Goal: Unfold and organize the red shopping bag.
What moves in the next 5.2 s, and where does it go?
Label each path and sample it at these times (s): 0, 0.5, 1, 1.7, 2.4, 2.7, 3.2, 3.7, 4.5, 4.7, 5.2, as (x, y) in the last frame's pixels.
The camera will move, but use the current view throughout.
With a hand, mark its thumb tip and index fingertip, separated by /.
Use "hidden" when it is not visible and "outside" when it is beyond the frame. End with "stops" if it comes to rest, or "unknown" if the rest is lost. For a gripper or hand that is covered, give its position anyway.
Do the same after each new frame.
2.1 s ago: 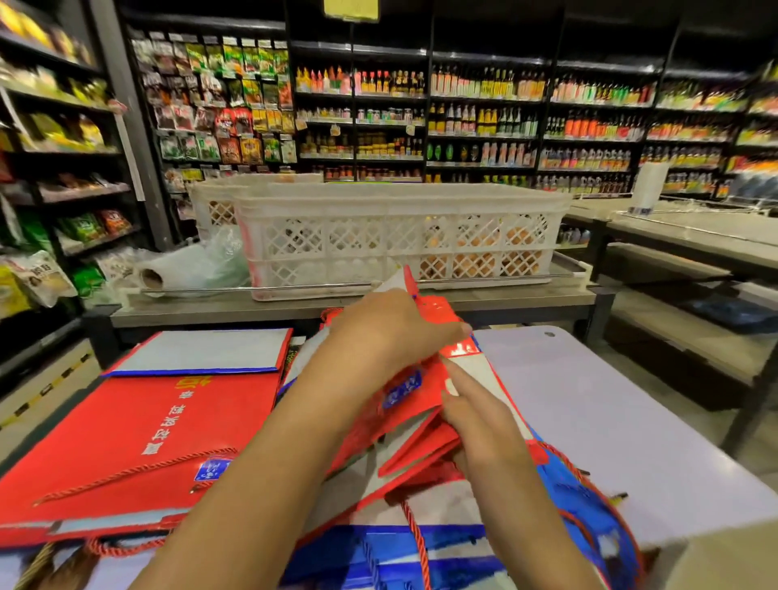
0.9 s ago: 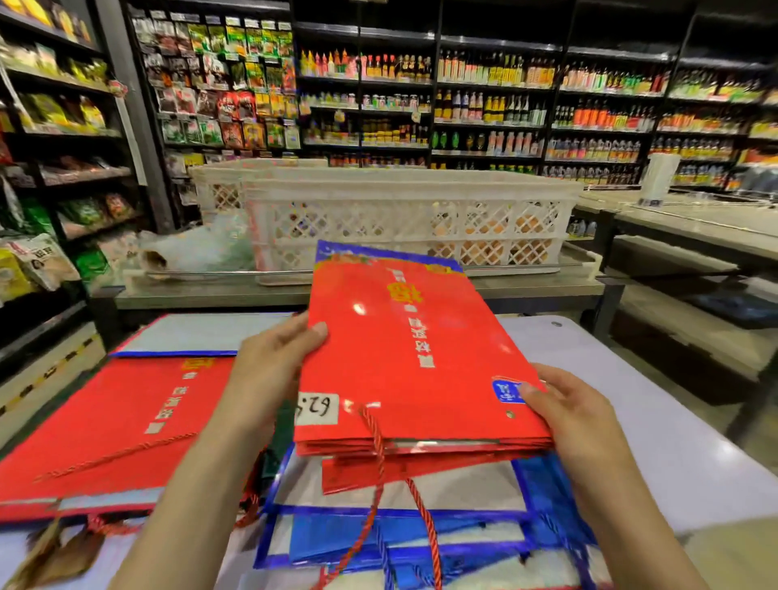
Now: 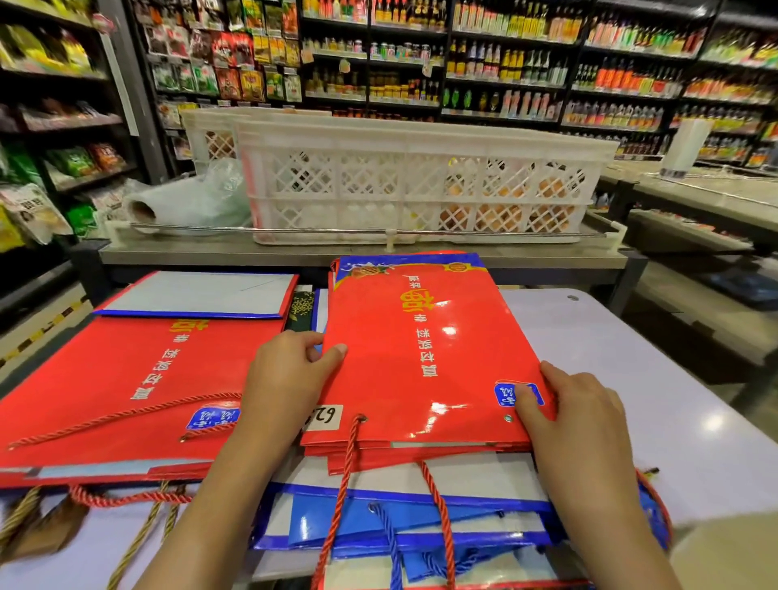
red gift bag with gold character and blue trim: (421, 353) (412, 355) (418, 356) (417, 348) (419, 355) (420, 354) (423, 349) (402, 348) stops
left hand: (343, 337)/(333, 350) (335, 458)/(387, 431) (398, 389)/(363, 429) (417, 417)/(437, 401) (336, 306)/(347, 333) (371, 316)/(376, 314) (514, 432)/(503, 388) (462, 426)/(449, 410) (449, 411)/(443, 408) (451, 416)/(445, 411) (451, 421)/(443, 412)
right hand: (520, 377)/(539, 354) (517, 381)/(535, 364) (339, 459)/(379, 466) (422, 410)/(406, 425) (511, 410)/(494, 408) (516, 397)/(510, 410) (555, 368)/(535, 347) (487, 363)/(490, 345) (471, 390)/(465, 393) (474, 393)/(464, 393) (456, 397)/(461, 401)

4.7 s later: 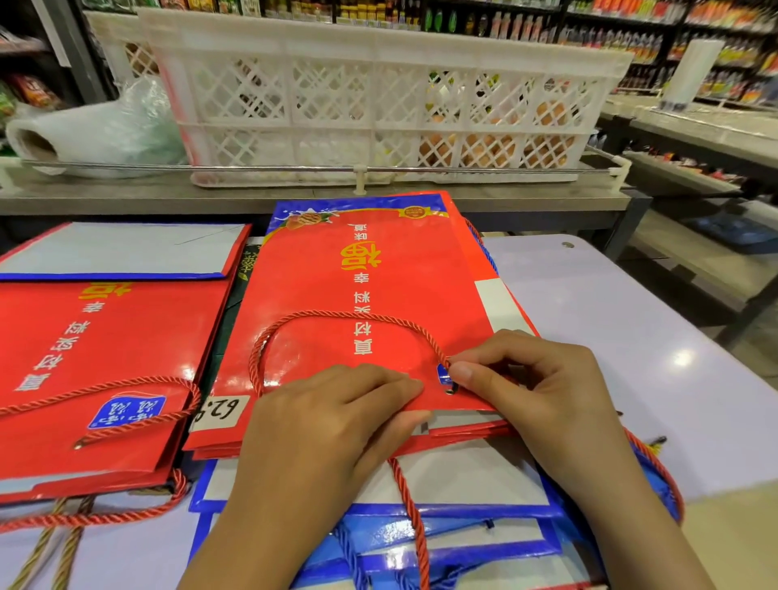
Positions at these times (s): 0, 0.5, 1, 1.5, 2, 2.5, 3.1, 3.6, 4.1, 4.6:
left hand: (428, 401)/(422, 389) (429, 406)/(420, 391) (412, 385)/(399, 386) (419, 394)/(414, 386) (430, 390)/(403, 405) (413, 391)/(405, 406) (377, 366)/(362, 363) (384, 382)/(371, 380) (387, 367)/(371, 365) (327, 296)/(332, 296)
right hand: (458, 369)/(446, 368) (435, 374)/(442, 376) (458, 387)/(425, 370) (456, 370)/(429, 368) (449, 377)/(422, 377) (451, 376)/(423, 376) (465, 380)/(431, 374) (437, 360)/(448, 387) (513, 317)/(478, 330) (432, 319)/(462, 219)

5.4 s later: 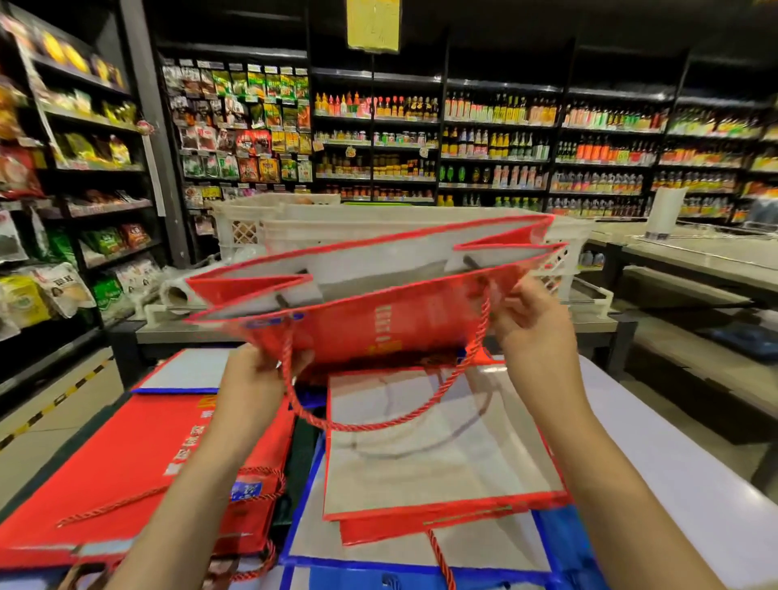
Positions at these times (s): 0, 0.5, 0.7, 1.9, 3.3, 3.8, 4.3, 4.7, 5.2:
red gift bag with gold character and blue trim: (383, 302) (331, 222) (308, 209) (238, 444) (170, 449) (190, 444) (197, 442) (163, 423) (163, 423)
orange-red gift bag with blue label: (432, 438) (432, 438) (432, 438) (432, 438) (432, 438) (432, 438) (432, 438) (432, 438) (418, 429)
left hand: (304, 358)/(309, 353) (281, 296)/(282, 296) (268, 290)/(261, 281) (188, 416)/(181, 386) (128, 422)/(116, 406) (184, 447)/(164, 406) (174, 438)/(164, 423) (301, 433)/(305, 422) (342, 416)/(319, 461)
right hand: (475, 299)/(474, 296) (438, 355)/(450, 324) (417, 425)/(430, 386) (335, 411)/(351, 400) (264, 411)/(291, 402) (239, 436)/(283, 399) (264, 433)/(276, 436) (378, 423)/(369, 406) (492, 440)/(490, 409)

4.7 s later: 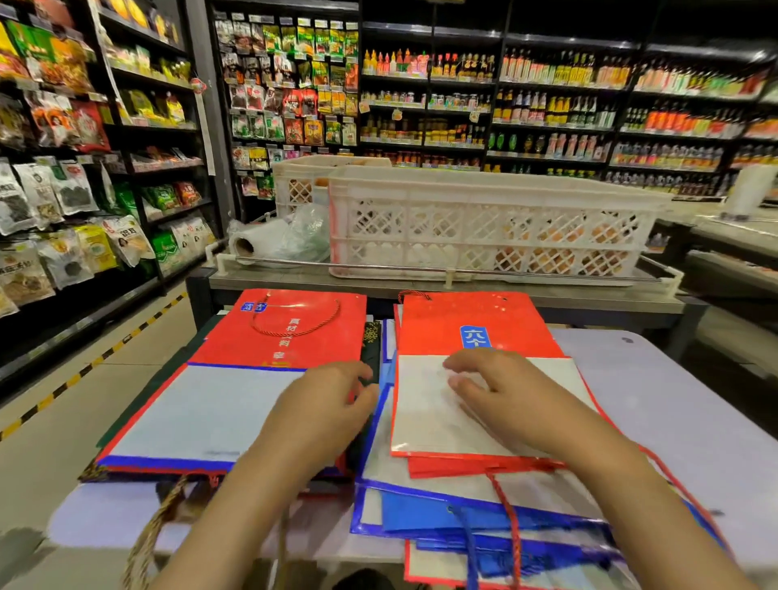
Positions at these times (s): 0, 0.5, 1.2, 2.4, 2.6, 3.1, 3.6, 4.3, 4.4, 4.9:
orange-red gift bag with blue label: (468, 371) (485, 382) (427, 421) (402, 410) (392, 411) (392, 420) (412, 413) (432, 433) (435, 427) (497, 324)
left hand: (374, 375)/(375, 368) (410, 365)/(386, 403) (370, 336)/(334, 355) (346, 336)/(324, 351) (336, 341)/(320, 361) (335, 345)/(318, 365) (346, 347)/(318, 370) (371, 322)/(363, 326) (373, 311)/(366, 313) (382, 306)/(323, 290)
right hand: (447, 373)/(436, 359) (555, 401)/(553, 373) (507, 365)/(502, 332) (559, 303)/(574, 318) (569, 379)/(565, 376) (573, 404)/(580, 404) (565, 326)/(561, 331) (487, 318)/(481, 281) (477, 317)/(472, 292) (548, 258)/(568, 266)

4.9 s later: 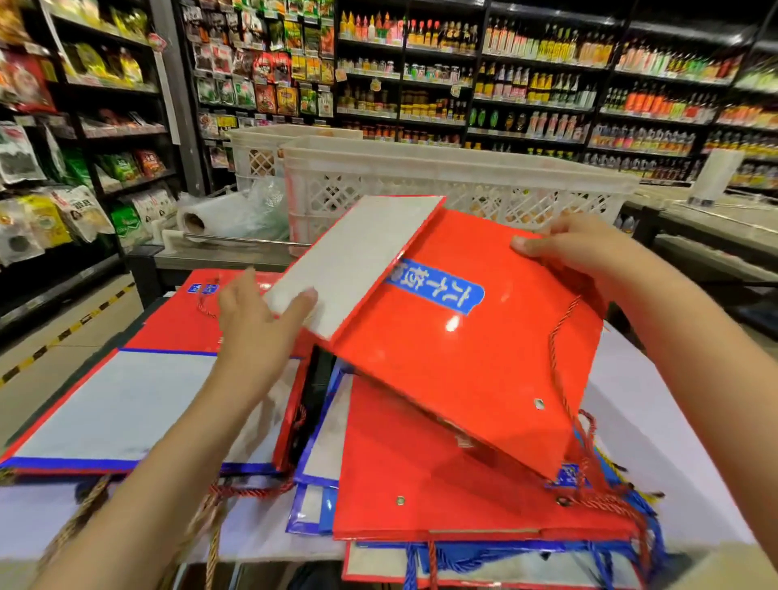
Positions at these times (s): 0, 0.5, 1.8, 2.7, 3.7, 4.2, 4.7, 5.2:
orange-red gift bag with blue label: (450, 310) (451, 365) (448, 360) (438, 362) (438, 362) (438, 362) (435, 352) (450, 357)
left hand: (327, 290)/(267, 271) (364, 362)/(365, 347) (451, 398)/(443, 400) (442, 343)/(457, 366) (412, 385)/(409, 373) (401, 377)/(391, 387) (400, 418)/(394, 374) (406, 417)/(396, 392)
right hand: (506, 241)/(526, 250) (534, 360)/(538, 369) (457, 402)/(459, 407) (483, 360)/(460, 330) (408, 388)/(385, 403) (414, 372)/(410, 372) (407, 364)/(411, 368) (412, 384)/(406, 384)

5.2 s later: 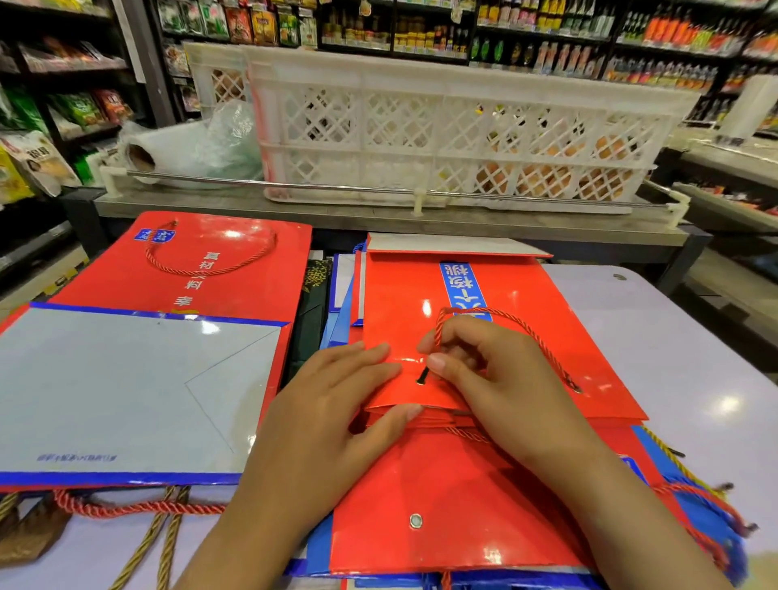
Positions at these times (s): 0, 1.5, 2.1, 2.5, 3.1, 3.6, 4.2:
orange-red gift bag with blue label: (480, 326) (499, 307) (503, 305) (497, 310) (474, 311) (480, 317) (469, 312)
left hand: (417, 406)/(401, 369) (404, 323)/(420, 336) (405, 334)/(426, 349) (399, 337)/(415, 339) (401, 336)/(408, 353) (398, 335)/(392, 355) (359, 318)/(365, 338)
right hand: (422, 359)/(415, 360) (484, 355)/(454, 354) (429, 356)/(418, 355) (429, 373)/(420, 379) (398, 321)/(448, 353) (412, 310)/(426, 338) (504, 354)/(500, 321)

